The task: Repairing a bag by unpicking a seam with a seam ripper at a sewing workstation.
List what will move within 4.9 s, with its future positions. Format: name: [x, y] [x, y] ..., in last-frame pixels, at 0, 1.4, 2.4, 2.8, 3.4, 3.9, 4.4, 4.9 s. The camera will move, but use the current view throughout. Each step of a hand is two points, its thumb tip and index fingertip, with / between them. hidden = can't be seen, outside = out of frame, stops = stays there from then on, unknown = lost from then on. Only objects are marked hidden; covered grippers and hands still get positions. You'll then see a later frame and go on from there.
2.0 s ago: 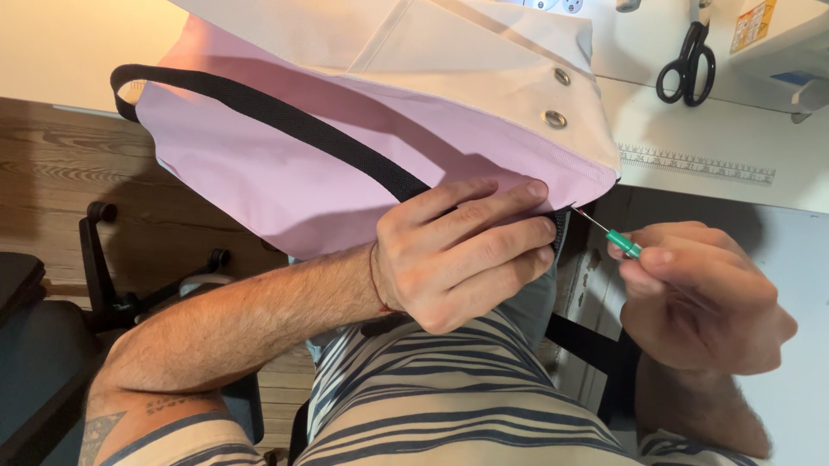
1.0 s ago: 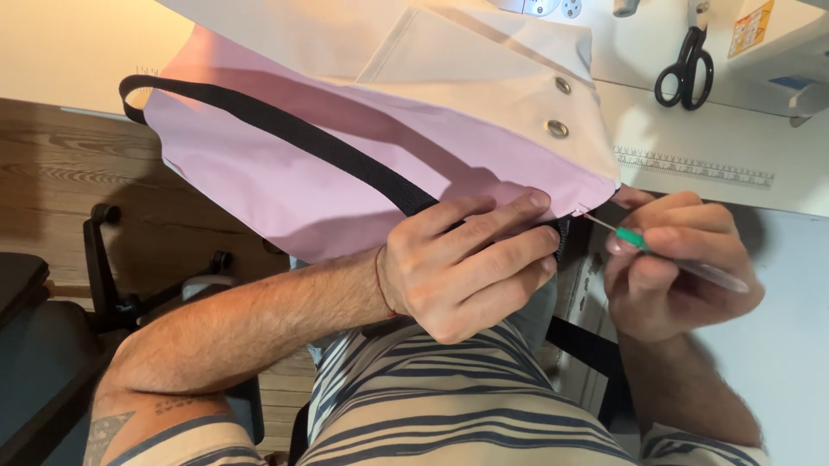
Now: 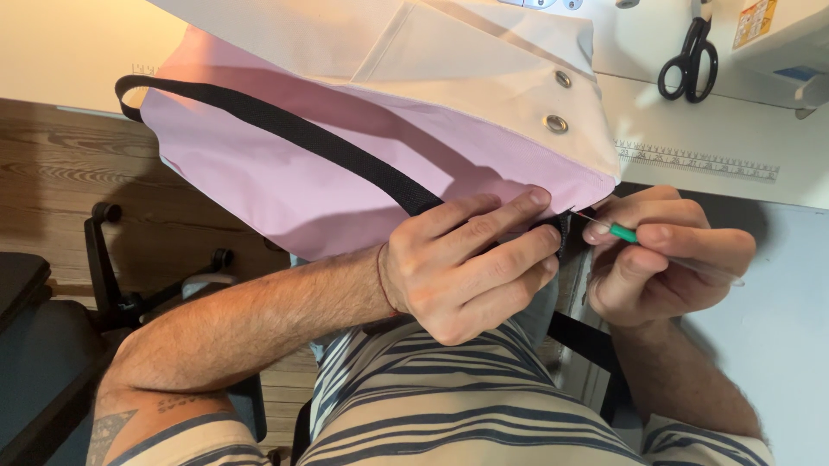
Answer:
white and pink bag with black strap: [389, 127] [387, 123] [387, 122] [390, 124] [400, 137] [385, 145] [366, 150] [380, 149]
green seam ripper with clear handle: [624, 233] [623, 236] [634, 240] [621, 259] [696, 144] [663, 177] [610, 278] [603, 321]
left hand: [520, 251]/[534, 253] [532, 250]/[522, 260] [528, 253]/[520, 263] [522, 251]/[499, 268] [525, 273]/[522, 277] [537, 267]/[538, 236] [484, 258]/[522, 268] [493, 281]/[473, 291]
right hand: [638, 261]/[664, 230] [644, 274]/[663, 234] [678, 262]/[658, 219] [655, 305]/[663, 258] [667, 202]/[657, 170] [685, 230]/[668, 181] [724, 366]/[632, 275] [670, 403]/[659, 323]

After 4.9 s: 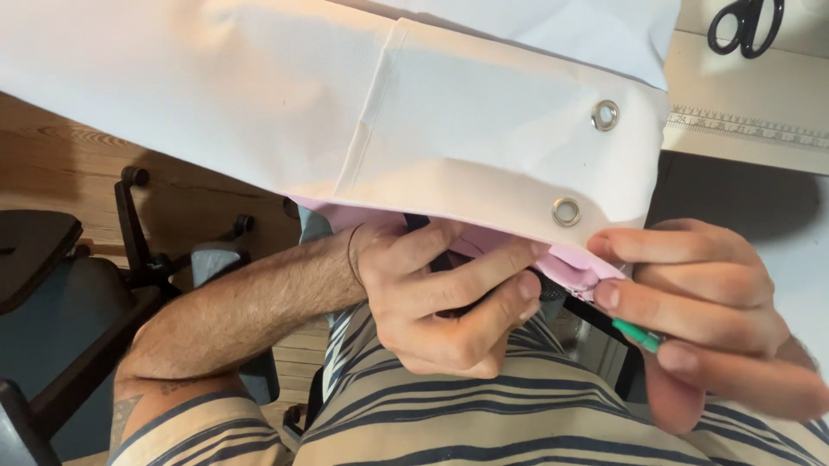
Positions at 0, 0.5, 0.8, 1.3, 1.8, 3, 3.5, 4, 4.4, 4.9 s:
white and pink bag with black strap: [382, 129] [393, 132] [394, 131] [394, 121] [386, 129] [389, 132] [392, 113] [408, 125] [402, 122] [387, 123]
green seam ripper with clear handle: [635, 334] [633, 356] [625, 356] [628, 351] [622, 352] [621, 345] [643, 303] [714, 217] [733, 196] [620, 246]
left hand: [509, 285]/[485, 293] [483, 324]/[505, 303] [487, 329]/[508, 311] [508, 343]/[523, 311] [499, 338]/[520, 308] [502, 369]/[518, 308] [530, 310]/[536, 312] [549, 264]/[560, 241] [561, 274]/[568, 247] [528, 263]/[530, 248]
right hand: [710, 434]/[704, 343] [666, 439]/[692, 357] [654, 457]/[679, 379] [619, 412]/[641, 368] [650, 437]/[673, 370] [645, 423]/[666, 353] [617, 386]/[632, 323] [612, 324]/[635, 257] [634, 302]/[647, 227] [640, 339]/[627, 247]

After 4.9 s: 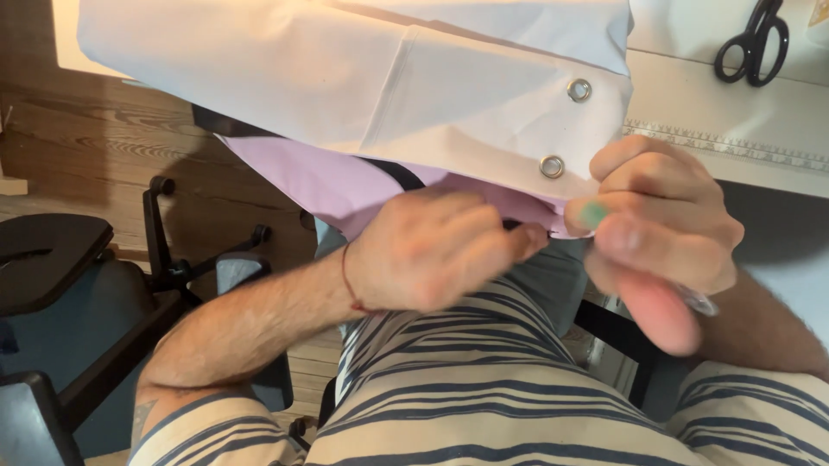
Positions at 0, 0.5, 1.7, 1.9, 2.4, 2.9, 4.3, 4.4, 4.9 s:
white and pink bag with black strap: [382, 111] [363, 123] [365, 136] [358, 143] [361, 111] [364, 111] [369, 112] [361, 109] [363, 106]
green seam ripper with clear handle: [595, 215] [621, 325] [591, 319] [589, 314] [568, 247] [577, 241] [683, 255] [596, 226] [606, 173]
left hand: [518, 245]/[519, 230] [510, 260]/[487, 274] [516, 262]/[471, 300] [514, 260]/[471, 304] [507, 235]/[491, 257] [502, 225]/[485, 238] [502, 236]/[490, 250] [501, 247]/[501, 241] [459, 206]/[498, 187]
right hand: [617, 303]/[600, 215] [782, 451]/[661, 332] [623, 407]/[619, 319] [599, 388]/[598, 316] [582, 346]/[585, 278] [579, 290]/[584, 243] [659, 302]/[649, 276] [577, 236]/[566, 240] [544, 187]/[563, 186]

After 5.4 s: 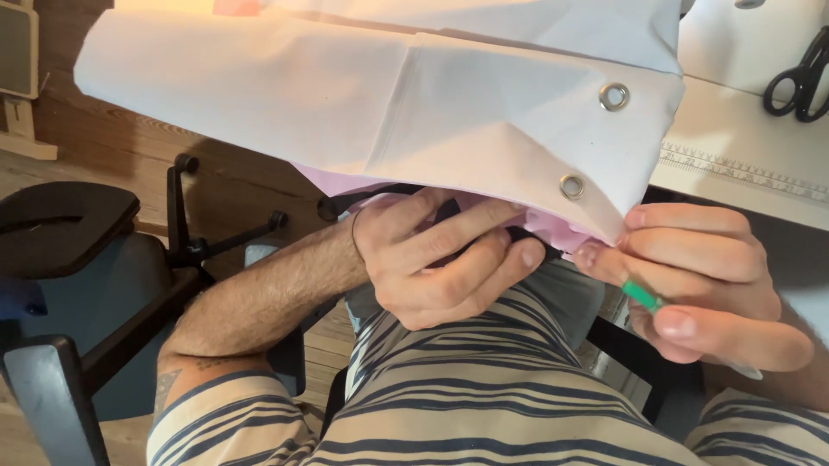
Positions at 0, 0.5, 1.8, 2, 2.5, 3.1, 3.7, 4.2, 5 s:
white and pink bag with black strap: [408, 110] [392, 154] [413, 133] [426, 111] [405, 116] [405, 121] [407, 118] [417, 122] [417, 121]
green seam ripper with clear handle: [640, 295] [609, 345] [597, 322] [572, 276] [578, 307] [580, 310] [566, 300] [607, 307] [580, 300]
left hand: [498, 235]/[529, 232] [494, 287]/[463, 292] [528, 308]/[494, 313] [495, 262]/[533, 229] [502, 242]/[508, 240] [512, 260]/[495, 268] [510, 258]/[500, 267] stops
right hand: [620, 324]/[653, 292] [615, 376]/[655, 350] [580, 339]/[613, 337] [561, 296]/[591, 297] [565, 321]/[602, 311] [577, 343]/[610, 324] [556, 334]/[582, 322] [625, 349]/[647, 307] [584, 333]/[611, 312]

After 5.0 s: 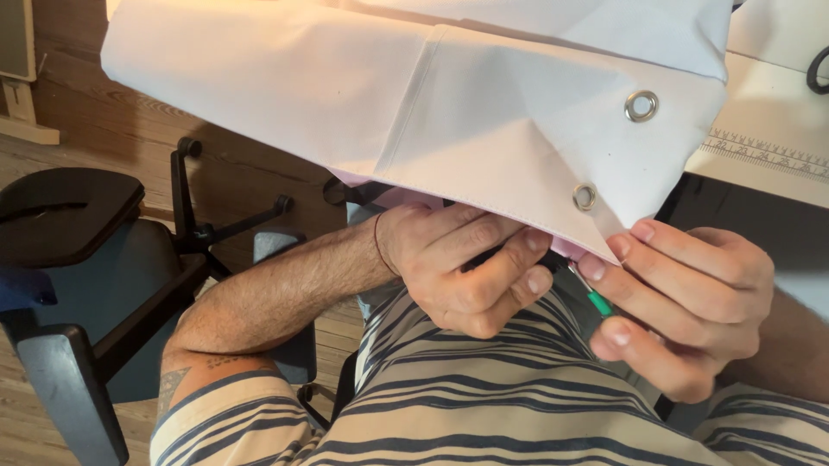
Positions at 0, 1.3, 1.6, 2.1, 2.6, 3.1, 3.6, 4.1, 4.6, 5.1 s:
white and pink bag with black strap: [434, 114] [408, 87] [396, 91] [444, 96] [377, 107] [363, 99] [409, 33] outside stops
green seam ripper with clear handle: [600, 303] [653, 26] [604, 9] hidden hidden hidden [673, 15] [665, 103] [720, 40] [701, 52]
left hand: [522, 256]/[515, 266] [558, 141]/[563, 119] [549, 151]/[545, 148] [586, 179]/[595, 162] [585, 159]/[566, 137] [556, 48]/[559, 51] [544, 40]/[564, 34] [553, 40]/[569, 60] [561, 51]/[569, 62] [566, 58]/[571, 62]
right hand: [603, 338]/[633, 317] [597, 18]/[607, 7] [620, 26]/[627, 15] outside outside outside [751, 36]/[690, 17] [711, 188]/[701, 110] outside/[744, 9] [802, 10]/[735, 22]

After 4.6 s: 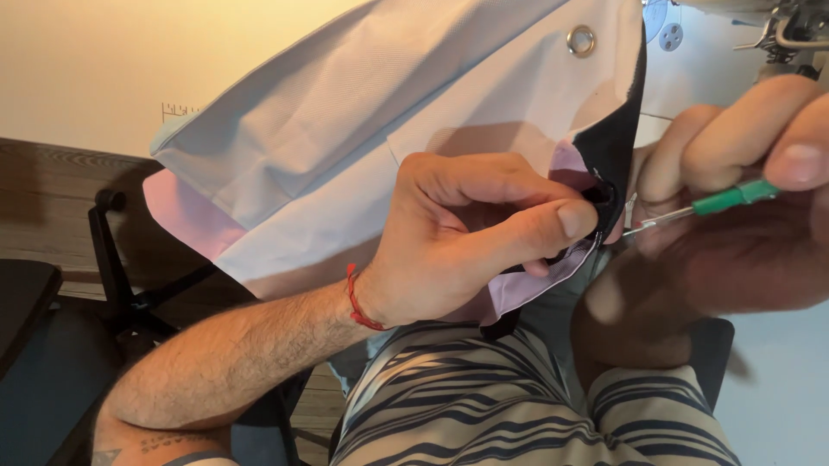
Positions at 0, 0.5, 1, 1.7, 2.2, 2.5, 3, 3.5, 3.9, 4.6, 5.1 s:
white and pink bag with black strap: [395, 145] [400, 148] [399, 144] [392, 139] [399, 140] [408, 135] [410, 160] [411, 160] [409, 162] [415, 161] [417, 161]
green seam ripper with clear handle: [732, 198] [719, 224] [696, 217] [645, 200] [719, 215] [720, 220] [683, 226] [647, 197] [647, 178] [692, 175] [676, 197]
left hand: [565, 223]/[572, 230] [573, 236]/[578, 237] [577, 221]/[583, 224] [579, 212]/[581, 218] [584, 214]/[585, 229] [587, 216]/[590, 231] [580, 216]/[587, 224] [582, 212]/[591, 225] [582, 207]/[582, 229] [592, 209]/[587, 239] [591, 209]/[588, 234]
right hand: outside/[762, 176] outside/[756, 196] [785, 218]/[726, 183] [735, 163]/[662, 181] [804, 212]/[750, 176] [824, 243]/[758, 187] [789, 243]/[712, 183] [724, 140]/[640, 189] [723, 95]/[643, 169] [813, 98]/[695, 161] [795, 132]/[681, 180]

